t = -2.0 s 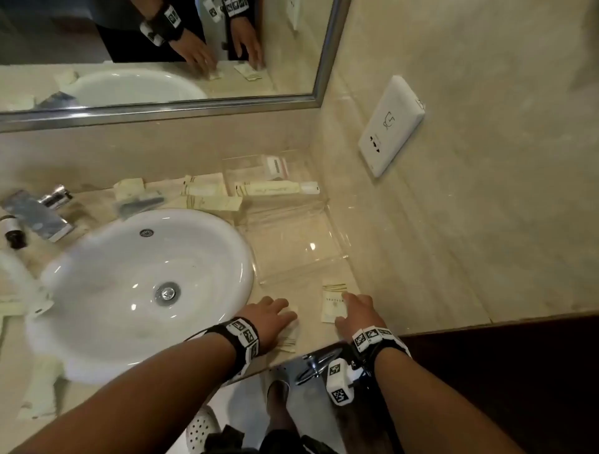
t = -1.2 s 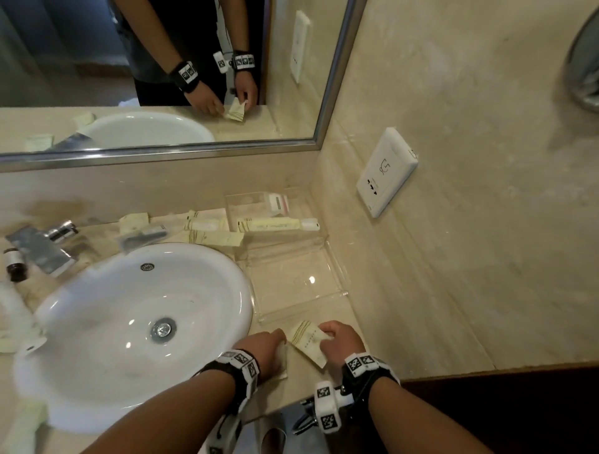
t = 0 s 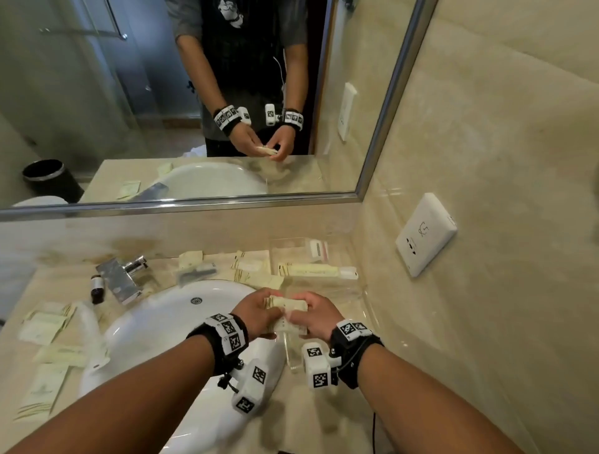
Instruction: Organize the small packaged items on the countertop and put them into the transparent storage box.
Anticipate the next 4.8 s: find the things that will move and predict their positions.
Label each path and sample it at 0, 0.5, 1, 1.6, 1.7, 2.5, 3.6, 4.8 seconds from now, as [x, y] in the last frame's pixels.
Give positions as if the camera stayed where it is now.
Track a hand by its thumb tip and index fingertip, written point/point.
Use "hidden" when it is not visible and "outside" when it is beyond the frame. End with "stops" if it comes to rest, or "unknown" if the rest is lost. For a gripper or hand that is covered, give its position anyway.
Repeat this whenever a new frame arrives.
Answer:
small pale yellow striped sachet: [288, 306] [318, 323] [302, 310] [304, 306] [304, 306] hidden hidden hidden
small yellow paper packet: [191, 259] [191, 259] [191, 259] [191, 259] [191, 259] [191, 259] [191, 256] [207, 243]
yellow and white toiletry packet: [251, 261] [251, 261] [251, 261] [251, 261] [251, 261] [251, 261] [245, 254] [234, 235]
left hand: [281, 309]/[283, 301] [280, 326]/[285, 317] [299, 349]/[303, 336] [295, 341]/[305, 326] [293, 339]/[302, 325] [220, 313]/[222, 295] [196, 273]/[193, 261] [193, 243]/[196, 231]
right hand: [288, 315]/[288, 297] [330, 319]/[328, 313] [318, 308]/[324, 299] [311, 325]/[309, 322] [311, 324]/[310, 322] [250, 288]/[244, 282] [249, 265]/[247, 248] [234, 241]/[247, 228]

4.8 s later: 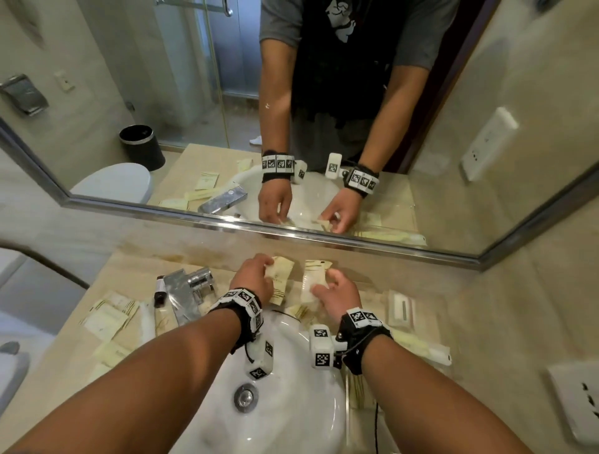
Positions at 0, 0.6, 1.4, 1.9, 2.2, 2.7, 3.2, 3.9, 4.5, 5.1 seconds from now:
small yellow paper packet: [280, 278] [318, 304] [400, 368] [426, 395] [418, 390] hidden hidden hidden hidden hidden
yellow and white toiletry packet: [314, 280] [331, 308] [406, 384] [429, 406] [420, 400] [422, 405] stops
clear cotton swab bag with red strip: [401, 309] [401, 309] [401, 309] [401, 309] [401, 309] [401, 309] [401, 309] [396, 298] [376, 355] [394, 387]
left hand: [266, 277]/[272, 262] [310, 315]/[319, 286] [380, 377]/[386, 371] [385, 419]/[391, 404] [389, 435]/[396, 421] [385, 427]/[393, 411] [374, 368]/[381, 354] [367, 348]/[376, 331] [378, 373]/[378, 320] [383, 396]/[384, 371]
right hand: [312, 285]/[327, 268] [324, 314]/[324, 312] [417, 376]/[414, 376] [454, 418]/[448, 398] [441, 409]/[442, 390] [428, 378]/[425, 368] [404, 319]/[419, 321] [410, 314]/[406, 310] [390, 360]/[385, 355] [394, 389]/[395, 395]

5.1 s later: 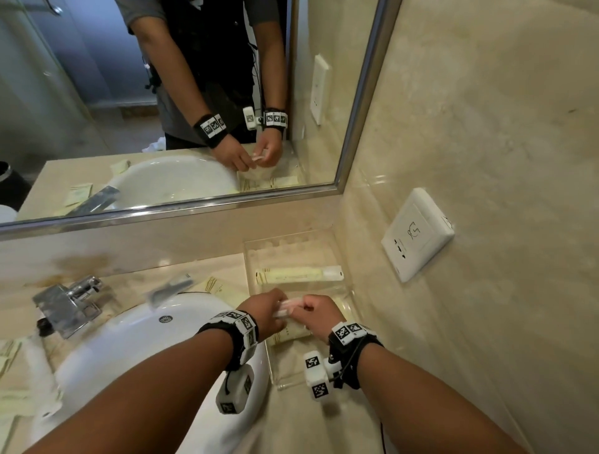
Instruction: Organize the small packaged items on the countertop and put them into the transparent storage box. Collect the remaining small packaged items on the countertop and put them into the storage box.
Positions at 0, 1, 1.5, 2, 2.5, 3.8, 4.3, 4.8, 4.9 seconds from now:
clear cotton swab bag with red strip: [288, 307] [288, 323] stops
square pale yellow sachets: [7, 356] [7, 356] [7, 356] [7, 356] [7, 356] [7, 356] outside outside outside
left hand: [284, 319]/[284, 300] [276, 356]/[281, 338] [272, 340]/[278, 323] [196, 358]/[200, 341] [70, 436]/[81, 411] outside outside outside outside
right hand: [288, 308]/[291, 313] [301, 323]/[299, 317] [302, 323]/[294, 321] [252, 328]/[244, 329] [139, 388]/[132, 397] outside outside outside outside

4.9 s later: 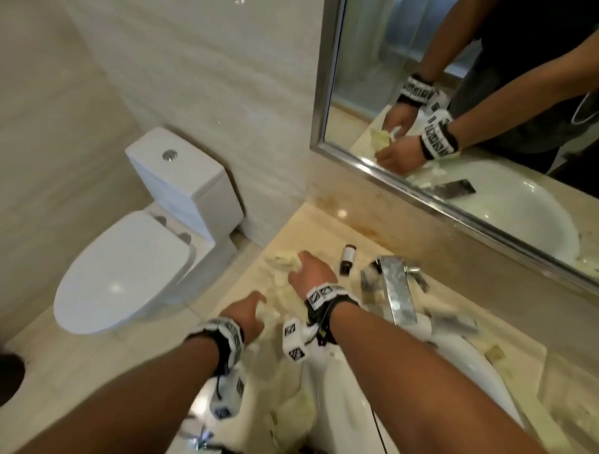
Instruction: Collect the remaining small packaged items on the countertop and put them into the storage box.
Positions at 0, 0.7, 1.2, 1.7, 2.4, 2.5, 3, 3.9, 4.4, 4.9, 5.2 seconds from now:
square pale yellow sachets: [284, 261] [315, 340] [329, 377] [367, 382] outside outside outside outside outside outside outside
rectangular pale yellow striped sachet: [265, 314] [282, 388] [309, 406] [352, 413] outside outside outside outside outside outside outside
pale yellow paper sachet: [292, 418] [293, 434] [303, 450] outside outside outside outside outside outside hidden hidden
left hand: [261, 320]/[264, 300] [284, 393]/[277, 362] [306, 420]/[296, 383] [342, 389]/[340, 394] outside outside outside outside outside outside outside
right hand: [293, 271]/[299, 253] [332, 357]/[331, 352] [346, 404]/[347, 394] [381, 411]/[375, 388] outside outside outside outside outside outside outside

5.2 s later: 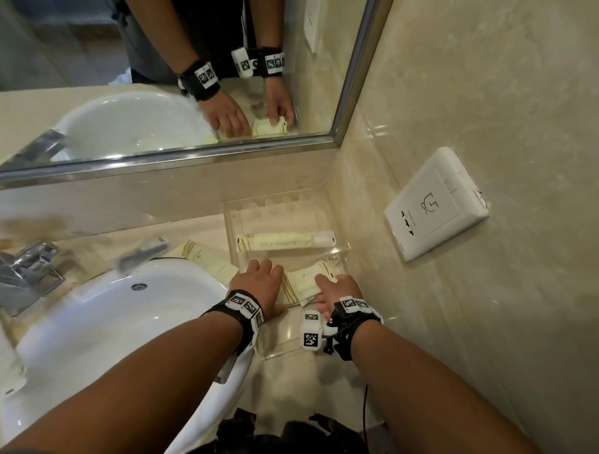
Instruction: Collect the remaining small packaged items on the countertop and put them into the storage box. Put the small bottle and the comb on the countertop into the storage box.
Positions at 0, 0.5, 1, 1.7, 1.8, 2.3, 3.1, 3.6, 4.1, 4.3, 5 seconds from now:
rectangular pale yellow striped sachet: [286, 290] hidden hidden hidden hidden hidden [270, 288] stops
left hand: [285, 308]/[276, 275] [274, 307]/[285, 293] [277, 305]/[297, 287] [277, 304]/[293, 285] [277, 302]/[290, 282] [272, 306]/[284, 286] [245, 313]/[259, 287] [167, 342]/[168, 332] [76, 376]/[76, 382] [49, 383]/[48, 374] outside
right hand: [319, 276]/[333, 276] [319, 286]/[325, 290] [304, 311]/[304, 319] [314, 292]/[315, 267] [309, 297]/[305, 275] [308, 304]/[299, 274] [297, 311]/[289, 274] [223, 326]/[209, 291] [187, 331]/[175, 303] [175, 323]/[163, 296] [130, 289]/[119, 266]

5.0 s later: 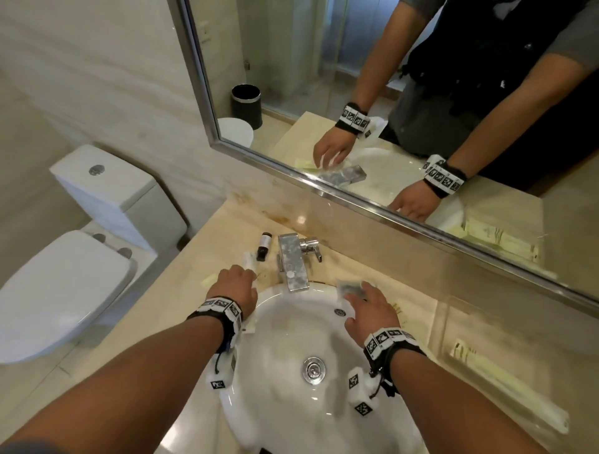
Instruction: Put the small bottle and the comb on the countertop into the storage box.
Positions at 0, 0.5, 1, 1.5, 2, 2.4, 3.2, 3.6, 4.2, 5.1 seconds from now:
small dark bottle with white label: [264, 246] [265, 241] [266, 242] [261, 277] [367, 365] [470, 444] outside outside hidden hidden
comb in clear wrapper: [352, 290] [341, 291] [339, 293] [371, 301] [450, 388] outside outside outside outside outside
left hand: [253, 287]/[252, 275] [269, 264]/[269, 254] [261, 264]/[269, 247] [264, 273]/[255, 271] [377, 368]/[360, 352] [466, 450]/[457, 432] outside/[458, 445] outside outside outside
right hand: [350, 319]/[347, 292] [341, 300]/[345, 280] [350, 292]/[343, 285] [379, 303]/[371, 290] [458, 389]/[446, 377] outside outside outside outside outside

